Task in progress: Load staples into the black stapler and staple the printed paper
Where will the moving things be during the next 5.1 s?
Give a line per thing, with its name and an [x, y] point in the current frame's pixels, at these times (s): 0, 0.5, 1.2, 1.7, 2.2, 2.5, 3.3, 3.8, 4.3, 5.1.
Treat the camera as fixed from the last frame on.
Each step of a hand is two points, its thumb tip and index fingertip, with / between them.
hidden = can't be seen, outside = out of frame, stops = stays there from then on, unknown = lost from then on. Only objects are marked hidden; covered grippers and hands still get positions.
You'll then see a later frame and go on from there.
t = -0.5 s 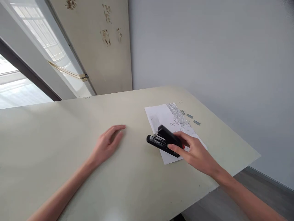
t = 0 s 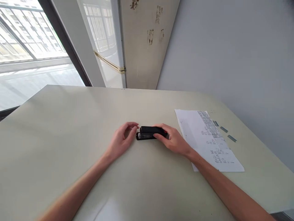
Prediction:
black stapler: [151, 133] [151, 133] [134, 138] [145, 126] [142, 119] [133, 106] [134, 99] stops
printed paper: [207, 139] [207, 139] [207, 139] [207, 139] [207, 139] [207, 139] [207, 139] [207, 139] [203, 133] [175, 143]
silver staple strip: hidden hidden hidden hidden [118, 137] [107, 130] [186, 123] [239, 133] [232, 132] [232, 132]
left hand: [137, 127]/[139, 127] [122, 119]/[126, 120] [115, 123]/[125, 122] [118, 123]/[122, 121] [129, 133]/[128, 120] [113, 121]/[116, 126] [143, 125]/[149, 124] [142, 122]/[140, 128] [143, 120]/[140, 128] [146, 135]/[148, 132]
right hand: [155, 134]/[151, 130] [165, 125]/[158, 123] [145, 143]/[135, 145] [155, 132]/[151, 127] [143, 123]/[146, 118] [133, 107]/[137, 105] [184, 125]/[180, 122] [234, 133]/[233, 130] [223, 151]/[224, 141] [186, 178]/[189, 150]

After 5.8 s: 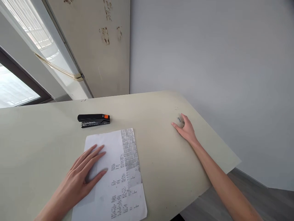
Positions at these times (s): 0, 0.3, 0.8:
printed paper: [112, 175] [101, 180] [101, 180]
bunch of staple strips: [181, 122] [164, 125] [151, 134]
left hand: [105, 171]/[106, 153] [94, 178]/[95, 158] [93, 180]/[94, 163]
right hand: [173, 123]/[180, 114] [158, 126]/[157, 118] [165, 128]/[158, 125]

